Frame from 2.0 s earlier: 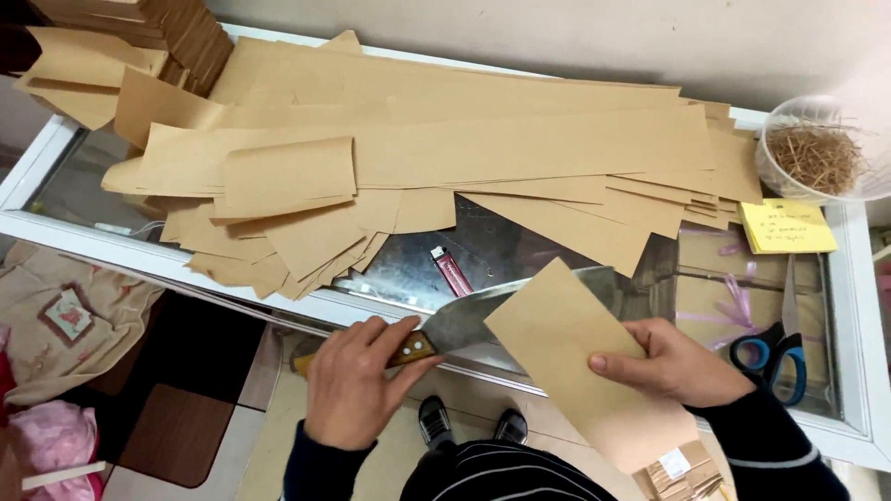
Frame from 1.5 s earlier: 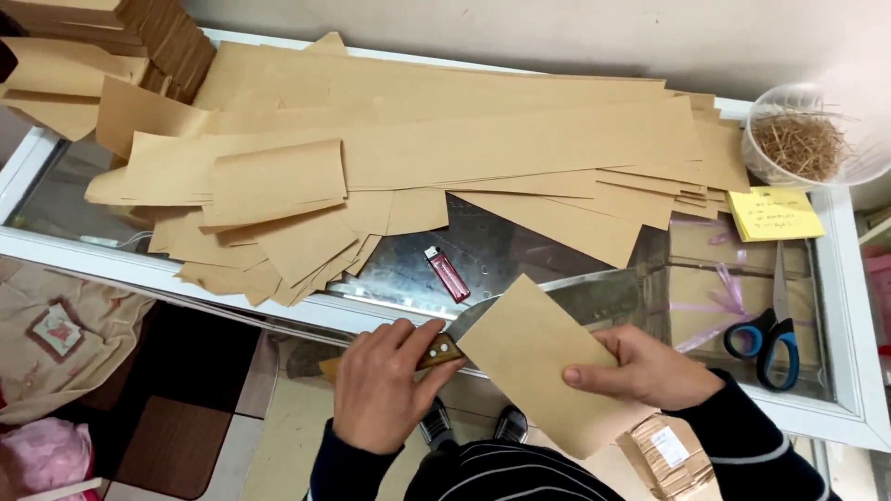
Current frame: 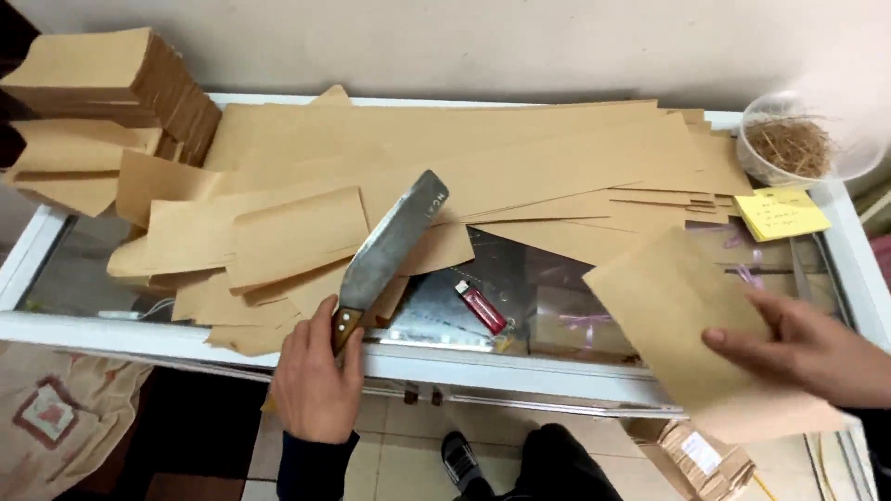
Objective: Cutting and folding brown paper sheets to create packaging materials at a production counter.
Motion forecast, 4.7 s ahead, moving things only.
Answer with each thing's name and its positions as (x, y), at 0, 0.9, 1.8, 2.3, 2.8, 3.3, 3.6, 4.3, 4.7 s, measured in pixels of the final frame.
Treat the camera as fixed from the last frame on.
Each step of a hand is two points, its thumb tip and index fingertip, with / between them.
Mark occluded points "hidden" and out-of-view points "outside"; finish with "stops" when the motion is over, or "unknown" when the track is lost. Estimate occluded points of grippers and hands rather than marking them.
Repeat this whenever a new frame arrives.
large knife with wooden handle: (365, 278) (418, 262) stops
red lighter: (480, 306) (482, 295) (441, 300) stops
folded brown paper sheet: (696, 334) (636, 233) (517, 232) (552, 274) (584, 306) (580, 307) stops
long brown paper strip: (682, 327) (605, 259) stops
left hand: (357, 331)/(333, 297) (521, 336)/(507, 306) (461, 236)/(473, 266) (497, 282)/(492, 234) (591, 338)/(603, 290) (603, 340)/(595, 294) (549, 319)/(546, 269) (533, 318)/(534, 279) (534, 321)/(533, 283)
right hand: (706, 337)/(684, 327) (619, 170)/(601, 165) (648, 289)/(618, 280) (640, 299)/(651, 326) (639, 300)/(631, 317) (632, 305)/(635, 318) (633, 310)/(635, 321) stops

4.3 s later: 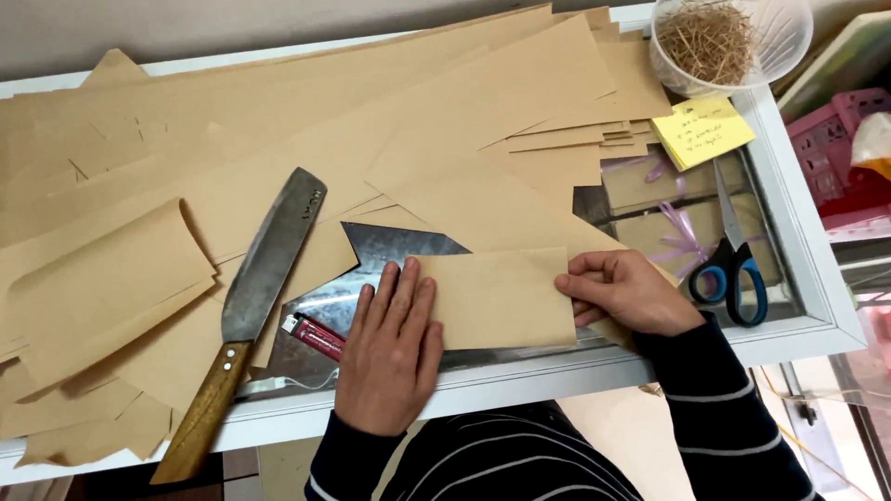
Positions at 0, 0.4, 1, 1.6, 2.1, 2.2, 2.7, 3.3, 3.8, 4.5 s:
left hand: (438, 326)/(431, 278) (440, 329)/(432, 281) (441, 329)/(433, 283) (440, 329)/(433, 283) (441, 330)/(433, 283) (440, 330)/(433, 283) (441, 330)/(433, 284) (441, 330)/(433, 285) (448, 330)/(436, 282) (456, 339)/(433, 283)

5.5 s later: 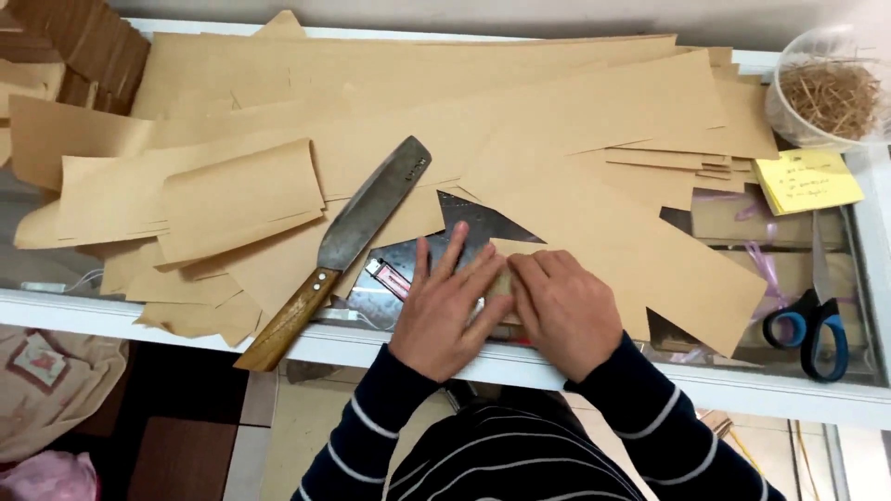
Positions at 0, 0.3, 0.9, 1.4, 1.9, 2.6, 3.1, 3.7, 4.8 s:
red lighter: (390, 278) (402, 283) (456, 267) (491, 246) (491, 233) (485, 319) (485, 297) (487, 255) (447, 267)
left hand: (510, 300)/(498, 260) (425, 279)/(397, 260) (463, 282)/(460, 259) (492, 258)/(489, 240) (492, 247)/(493, 226) (477, 330)/(487, 313) (478, 311)/(486, 293) (483, 274)/(486, 252) (497, 309)/(489, 290)
right hand: (518, 284)/(514, 267) (509, 289)/(509, 270) (507, 298)/(508, 273) (508, 303)/(506, 273) (510, 306)/(507, 276) (515, 309)/(508, 277) (518, 312)/(510, 276) (517, 314)/(508, 275) (581, 310)/(609, 250)

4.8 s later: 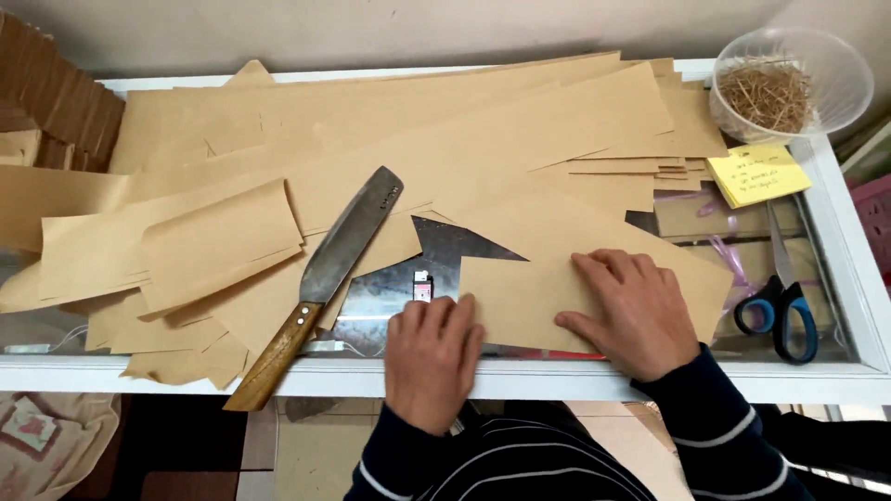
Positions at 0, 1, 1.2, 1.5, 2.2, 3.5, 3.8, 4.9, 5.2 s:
large knife with wooden handle: (320, 284) (320, 284) (320, 284) (320, 284) (320, 284) (339, 270) (372, 272) (440, 231) (440, 228)
folded brown paper sheet: (543, 305) (509, 300) (498, 324) (481, 343) (497, 317) (556, 208) (562, 207) (530, 242) (527, 245)
left hand: (475, 325)/(466, 307) (418, 308)/(425, 307) (405, 322)/(414, 328) (395, 352)/(402, 357) (412, 328)/(419, 341) (343, 308)/(307, 280) (374, 306)/(342, 287) (441, 261)/(409, 245) (439, 257)/(407, 241)
right hand: (557, 318)/(578, 257) (554, 301)/(552, 305) (531, 331)/(516, 331) (500, 349)/(490, 352) (503, 310)/(498, 322) (562, 209)/(551, 219) (569, 206)/(554, 215) (537, 236)/(524, 240) (535, 239)/(524, 247)

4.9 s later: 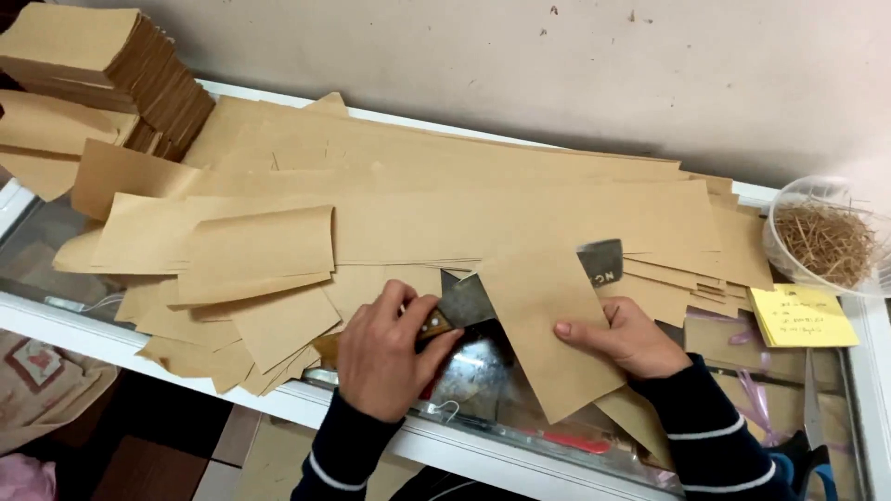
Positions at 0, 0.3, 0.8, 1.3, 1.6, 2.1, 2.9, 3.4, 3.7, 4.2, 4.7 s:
large knife with wooden handle: (466, 302) (467, 300) (424, 312) (461, 311) (423, 317) (463, 312) (463, 309) (420, 317) (466, 310) (416, 315) (466, 312)
left hand: (460, 331)/(433, 308) (459, 327)/(432, 303) (417, 343)/(393, 314) (453, 339)/(428, 315) (417, 349)/(393, 318) (452, 341)/(429, 315) (457, 337)/(434, 310) (416, 350)/(394, 319) (459, 341)/(436, 312) (412, 349)/(390, 317) (461, 340)/(438, 314)
right hand: (560, 329)/(546, 327) (558, 331)/(544, 334) (569, 327)/(555, 323) (558, 339)/(547, 336) (570, 330)/(556, 328) (557, 341)/(549, 347) (557, 340)/(545, 342) (570, 333)/(559, 334) (558, 343)/(549, 347) (570, 336)/(557, 334) (556, 346)/(547, 350)

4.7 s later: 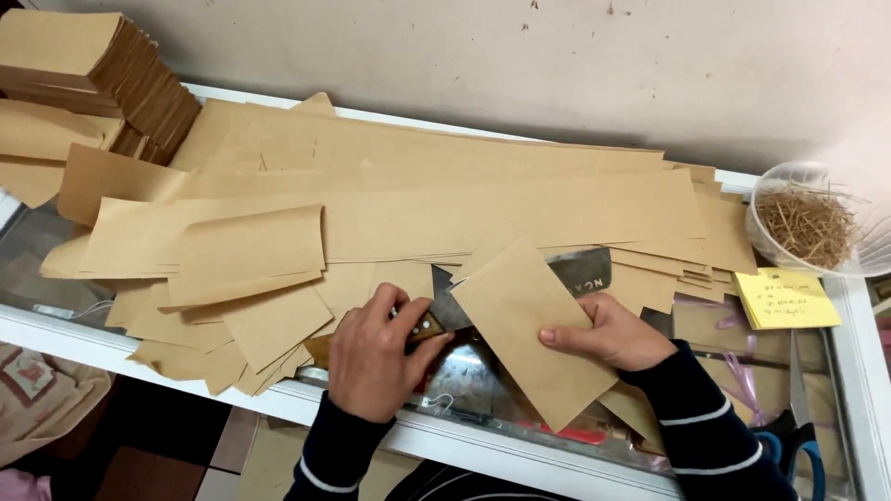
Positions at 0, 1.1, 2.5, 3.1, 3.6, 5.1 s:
large knife with wooden handle: (452, 306) (435, 308) (435, 313) (425, 312) (445, 313) (386, 285)
folded brown paper sheet: (536, 334) (538, 335) (535, 340) (531, 346) (525, 354) (518, 310)
left hand: (449, 334)/(425, 310) (428, 338)/(405, 305) (430, 345)/(405, 315) (416, 347)/(392, 312) (440, 344)/(419, 314) (402, 314)/(370, 288)
right hand: (544, 337)/(535, 342) (548, 337)/(537, 339) (544, 343)/(534, 344) (541, 347)/(531, 349) (533, 357)/(525, 359) (541, 313)/(516, 334)

